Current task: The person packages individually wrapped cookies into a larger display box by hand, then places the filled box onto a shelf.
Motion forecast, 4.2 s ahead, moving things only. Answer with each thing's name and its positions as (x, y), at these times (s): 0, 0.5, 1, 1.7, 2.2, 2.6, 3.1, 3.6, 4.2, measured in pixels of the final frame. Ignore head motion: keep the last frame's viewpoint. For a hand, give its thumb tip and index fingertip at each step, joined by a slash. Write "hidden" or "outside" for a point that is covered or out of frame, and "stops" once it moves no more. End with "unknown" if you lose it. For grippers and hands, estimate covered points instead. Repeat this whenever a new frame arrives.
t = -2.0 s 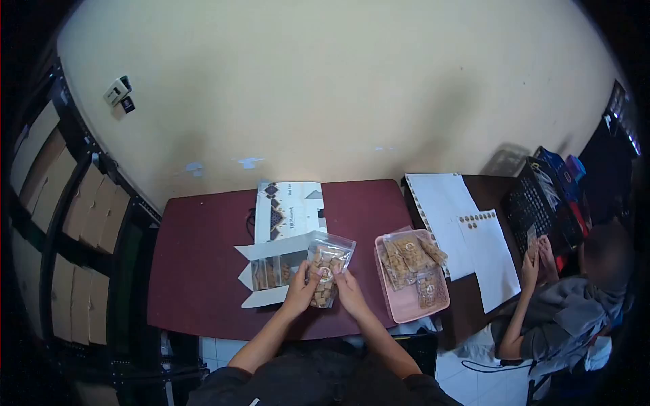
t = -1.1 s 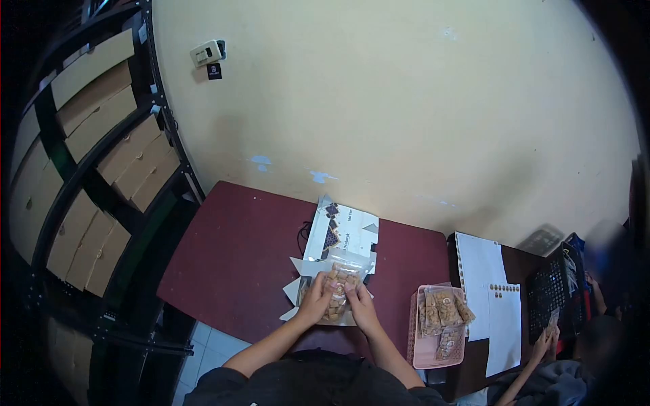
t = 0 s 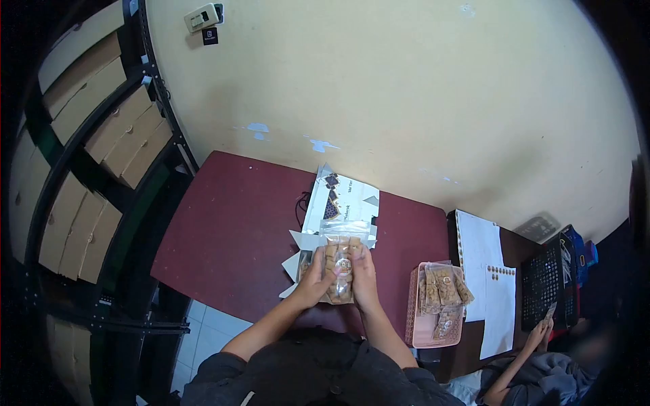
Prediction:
clear zip bag of cookies: (342, 265) (352, 273) (354, 277) (350, 282) (352, 271) (350, 297) (367, 292) (351, 270) (341, 272)
left hand: (340, 268)/(331, 247) (349, 275)/(340, 253) (357, 289)/(346, 255) (343, 280)/(349, 267) (356, 282)/(354, 255) (352, 285)/(355, 260) (347, 284)/(354, 271) (351, 284)/(351, 281) (316, 270)/(314, 264)
right hand: (347, 253)/(349, 244) (354, 259)/(349, 254) (359, 262)/(356, 255) (365, 275)/(358, 273) (350, 278)/(353, 260) (354, 284)/(358, 274) (377, 277)/(365, 273) (359, 268)/(361, 256) (342, 275)/(345, 272)

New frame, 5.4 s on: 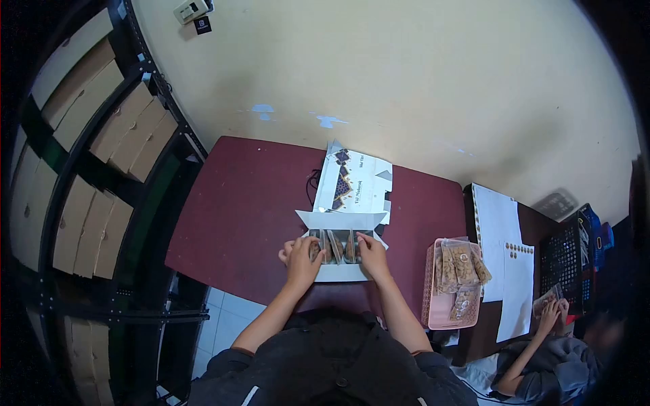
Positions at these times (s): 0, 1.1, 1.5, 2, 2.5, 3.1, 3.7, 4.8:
clear zip bag of cookies: (350, 249) (340, 245) (343, 247) (346, 249) (349, 249) (358, 248) (365, 250) hidden
clear zip bag of cookies: (462, 304) (462, 304) (462, 304) (462, 304) (462, 304) (462, 304) (472, 297) (416, 247)
left hand: (323, 252)/(316, 243) (325, 247)/(319, 241) (334, 253)/(325, 243) (337, 254)/(330, 246) (334, 256)/(329, 256) (354, 261)/(349, 253) (420, 288)/(420, 284) (408, 257)/(398, 239)
right hand: (358, 239)/(357, 233) (337, 242)/(343, 242) (350, 245)/(355, 244) (342, 241)/(349, 244) (344, 244)/(344, 248) (359, 248)/(359, 244) (461, 290)/(462, 287) (408, 254)/(401, 240)

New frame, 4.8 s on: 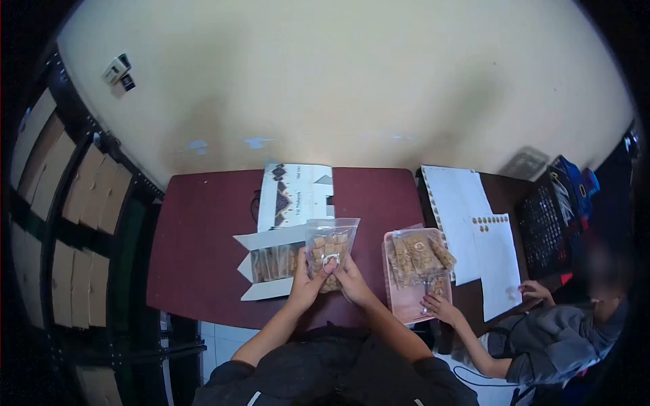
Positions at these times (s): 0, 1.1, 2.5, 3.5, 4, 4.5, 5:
clear zip bag of cookies: (329, 255) (277, 272) (285, 283) (283, 253) (283, 275) (307, 254) (285, 262)
left hand: (330, 265)/(320, 248) (289, 285)/(281, 254) (283, 269)/(293, 263) (294, 271)/(288, 242) (289, 274)/(301, 260) (292, 261)/(285, 262) (287, 263)/(281, 264)
right hand: (331, 262)/(328, 247) (285, 272)/(288, 259) (299, 264)/(302, 261) (314, 265)/(310, 246) (307, 279)/(303, 264) (335, 252)/(338, 246) (306, 261)/(306, 252)

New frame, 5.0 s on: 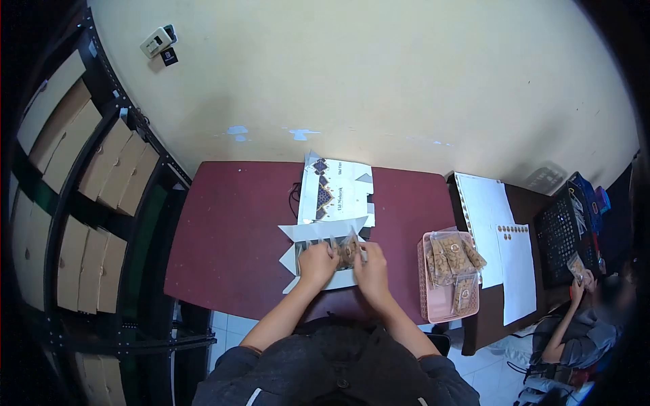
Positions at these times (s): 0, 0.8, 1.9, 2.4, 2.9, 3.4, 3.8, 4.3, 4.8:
left hand: (336, 256)/(329, 257) (330, 259)/(326, 260) (337, 256)/(331, 253) (323, 265)/(316, 258) (324, 261)/(318, 251) (320, 257)/(313, 241) (312, 266)/(305, 244) (308, 266)/(304, 255) (310, 263)/(305, 254)
right hand: (360, 254)/(361, 245) (340, 256)/(347, 246) (344, 256)/(348, 248) (332, 255)/(345, 248) (327, 256)/(344, 244) stops

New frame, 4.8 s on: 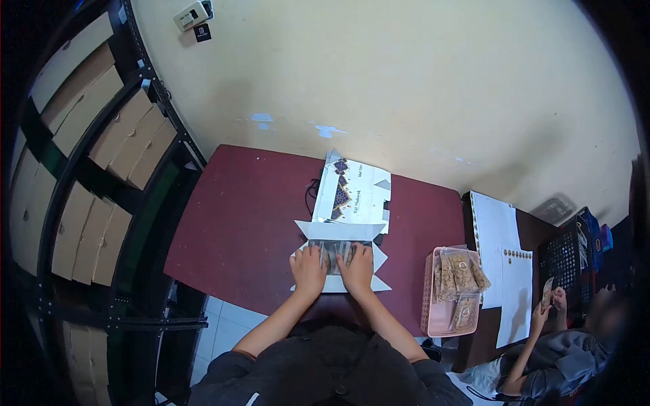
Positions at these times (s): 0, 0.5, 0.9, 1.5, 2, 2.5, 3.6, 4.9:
clear zip bag of cookies: (463, 314) (463, 314) (463, 314) (463, 314) (463, 314) (463, 314) (468, 310) (435, 272)
left hand: (322, 262)/(319, 253) (331, 259)/(326, 253) (333, 259)/(329, 254) (342, 259)/(334, 252) (335, 258)/(340, 251) (351, 270)/(354, 259) (447, 310)/(452, 302) (418, 268)/(412, 259)
right hand: (341, 257)/(355, 246) (341, 256)/(354, 249) (347, 258)/(358, 254) (350, 258)/(354, 255) (349, 256)/(355, 251) (422, 271)/(416, 267) (462, 314)/(470, 310) (429, 274)/(422, 267)

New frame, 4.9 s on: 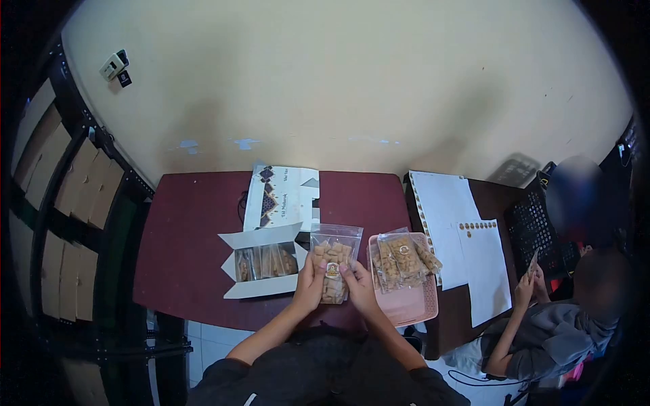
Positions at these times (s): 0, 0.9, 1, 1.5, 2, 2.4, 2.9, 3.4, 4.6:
clear zip bag of cookies: (333, 265) (245, 278) (236, 280) (234, 289) (228, 259) (244, 283) (228, 270) (240, 283) (265, 264)
left hand: (327, 262)/(324, 253) (270, 289)/(260, 252) (267, 298)/(258, 256) (252, 275)/(257, 271) (267, 285)/(268, 253) (267, 276)/(270, 268) (240, 254)/(250, 255) (279, 272)/(292, 263) (282, 281)/(276, 277)
right hand: (342, 267)/(336, 260) (269, 271)/(272, 256) (262, 271)/(264, 258) (274, 274)/(267, 276) (264, 271)/(263, 250) (275, 271)/(281, 265) (281, 278)/(272, 269) (276, 300)/(270, 290) (276, 272)/(286, 253)

